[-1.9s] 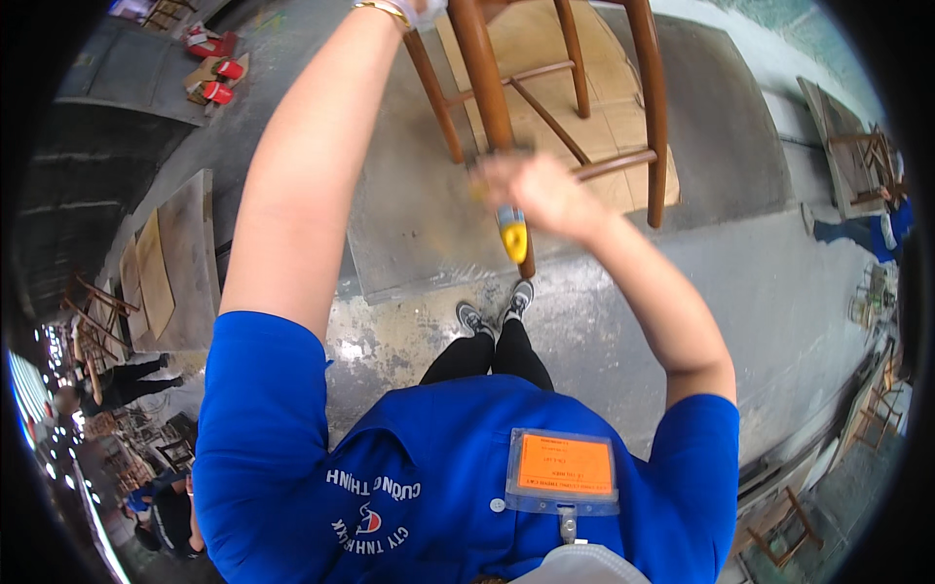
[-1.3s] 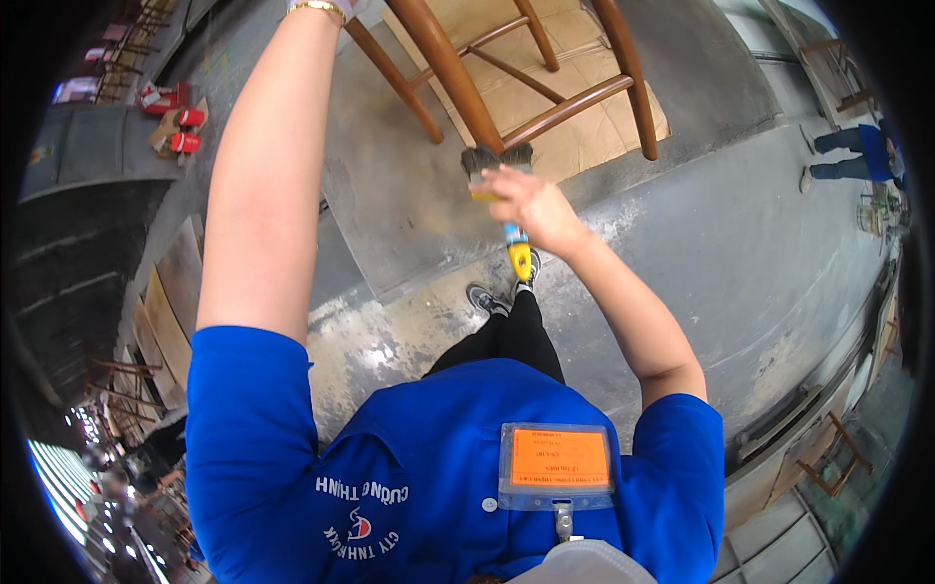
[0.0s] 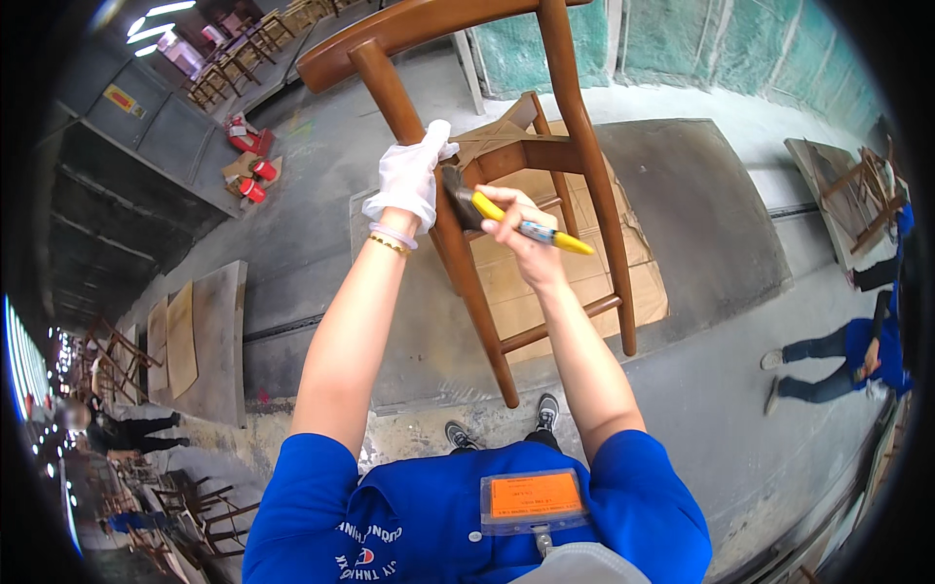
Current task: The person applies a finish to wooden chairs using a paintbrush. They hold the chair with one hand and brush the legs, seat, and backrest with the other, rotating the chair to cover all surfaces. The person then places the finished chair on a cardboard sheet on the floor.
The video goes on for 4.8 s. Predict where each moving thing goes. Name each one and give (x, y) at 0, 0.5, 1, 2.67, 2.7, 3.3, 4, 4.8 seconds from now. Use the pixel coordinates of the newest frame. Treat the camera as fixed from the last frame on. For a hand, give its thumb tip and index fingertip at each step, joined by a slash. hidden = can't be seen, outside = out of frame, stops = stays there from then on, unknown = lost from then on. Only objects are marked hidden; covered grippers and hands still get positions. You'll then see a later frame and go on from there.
yellow-handled paintbrush: (505, 216) (496, 197) (566, 263) (650, 403) (650, 403) (739, 308) (672, 302) (667, 334)
wooden chair frame: (511, 161) (493, 158) (509, 166) (612, 241) (612, 241) (610, 228) (614, 168) (605, 133)
left hand: (444, 126)/(446, 146) (438, 134)/(442, 149) (444, 133)/(447, 145) (662, 262)/(633, 223) (624, 247)/(592, 212) (508, 261)/(490, 263) (516, 161)/(492, 160) (528, 106)/(508, 104)
right hand: (486, 217)/(500, 228) (480, 206)/(489, 216) (555, 273)/(572, 283) (642, 398)/(648, 400) (642, 398)/(648, 400) (746, 315)/(750, 329) (666, 296)/(669, 306) (675, 314)/(680, 321)

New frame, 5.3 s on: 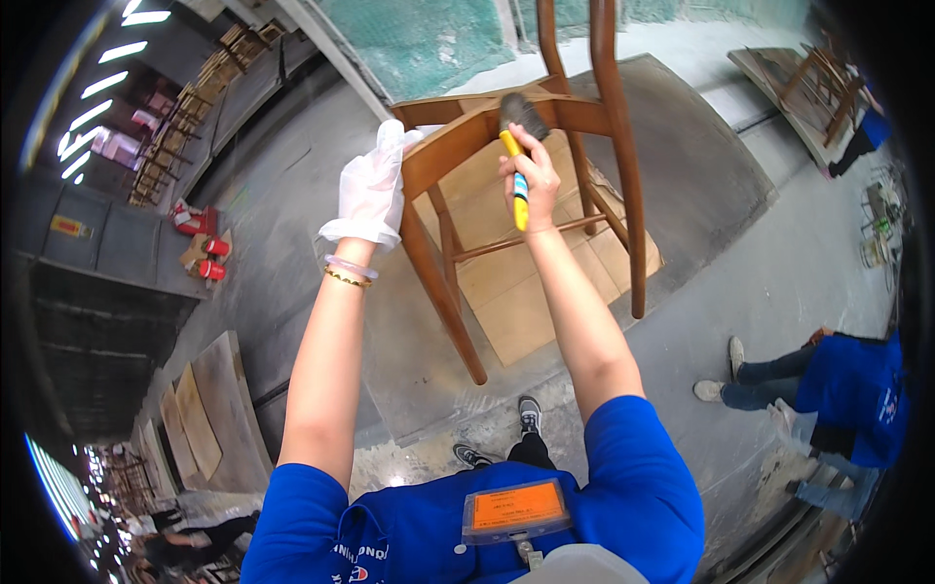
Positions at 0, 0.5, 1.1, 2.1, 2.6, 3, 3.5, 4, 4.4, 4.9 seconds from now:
yellow-handled paintbrush: (516, 158) (486, 182) (541, 416) (566, 352) (424, 403) (358, 538) outside outside outside outside
wooden chair frame: (504, 124) (512, 127) (530, 148) (418, 200) (418, 200) (418, 200) hidden hidden hidden hidden
left hand: (400, 135)/(410, 143) (349, 127)/(420, 138) (471, 215)/(434, 184) (421, 403)/(404, 384) (435, 558)/(441, 562) (374, 566)/(391, 559) outside outside outside outside
right hand: (501, 161)/(503, 168) (473, 199)/(486, 211) (539, 419)/(533, 411) (563, 373)/(563, 373) (424, 407)/(417, 404) (363, 536)/(356, 536) outside (323, 548)/(329, 544) (308, 535)/(313, 530) (311, 547)/(314, 542)

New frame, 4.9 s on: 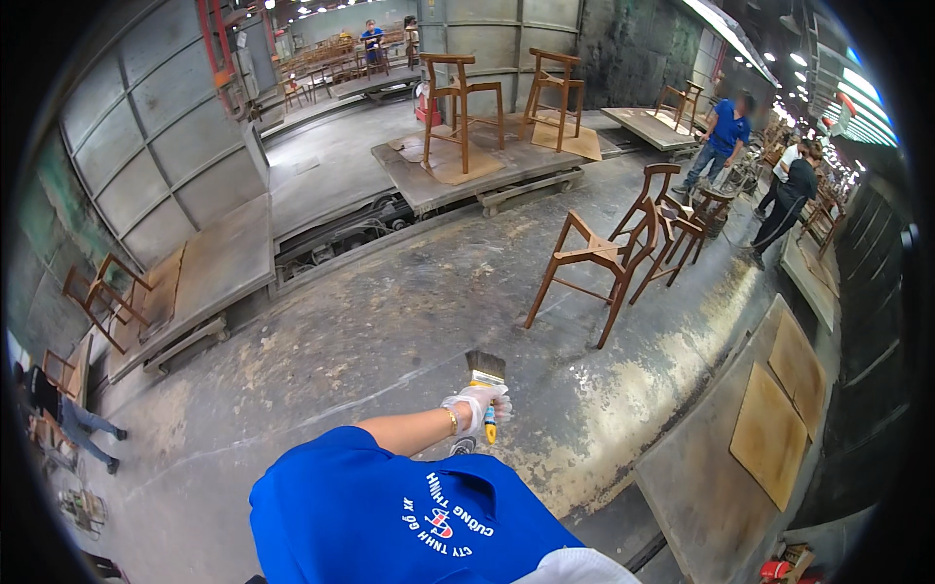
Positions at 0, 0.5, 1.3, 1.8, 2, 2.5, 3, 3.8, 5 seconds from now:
yellow-handled paintbrush: (486, 391) (471, 379) (489, 378) (552, 392) (553, 388) (556, 327) (576, 279) (650, 285) (698, 255)
left hand: (503, 391)/(502, 395) (490, 374)/(486, 381) (509, 377)/(504, 383) (571, 398)/(563, 402) (572, 391)/(564, 396) (572, 332)/(567, 337) (589, 287)/(584, 291) (660, 288)/(656, 292) (707, 260)/(702, 264)
right hand: (549, 505)/(546, 509) (559, 496)/(557, 501) outside outside (537, 542)/(534, 536) (556, 424)/(551, 416) (573, 341)/(574, 350) (657, 412)/(656, 416) (659, 305)/(659, 313)

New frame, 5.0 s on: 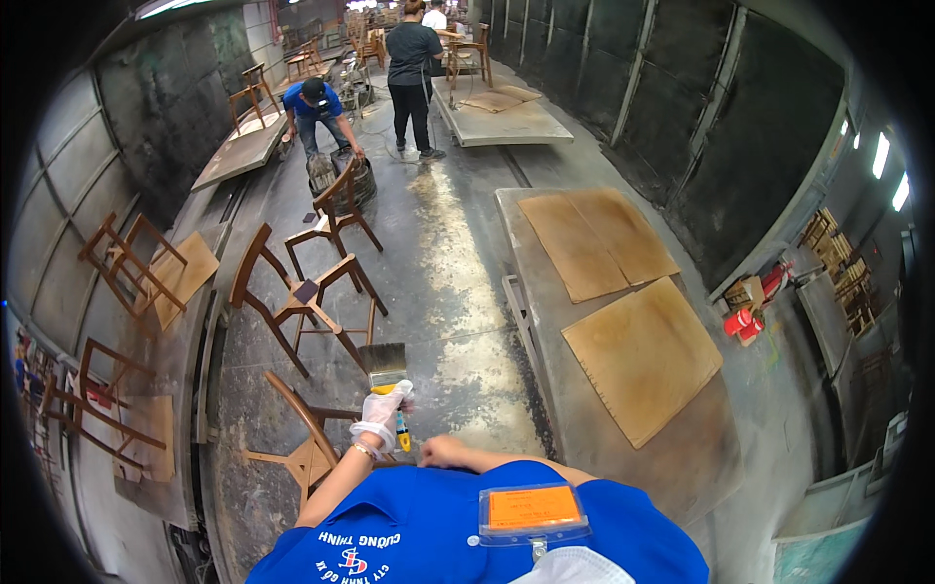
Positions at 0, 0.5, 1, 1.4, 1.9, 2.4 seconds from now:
yellow-handled paintbrush: (390, 391) (396, 392) (428, 367) (435, 367) (468, 343) (429, 347)
left hand: (406, 384)/(407, 390) (408, 382)/(409, 388) (445, 362)/(446, 370) (452, 360)/(452, 371) (484, 339)/(486, 344) (447, 337)/(447, 345)
right hand: (421, 467)/(429, 462) (567, 470)/(566, 477) (552, 461)/(550, 464) (575, 493)/(573, 494) (483, 420)/(478, 424) (412, 463)/(413, 456)

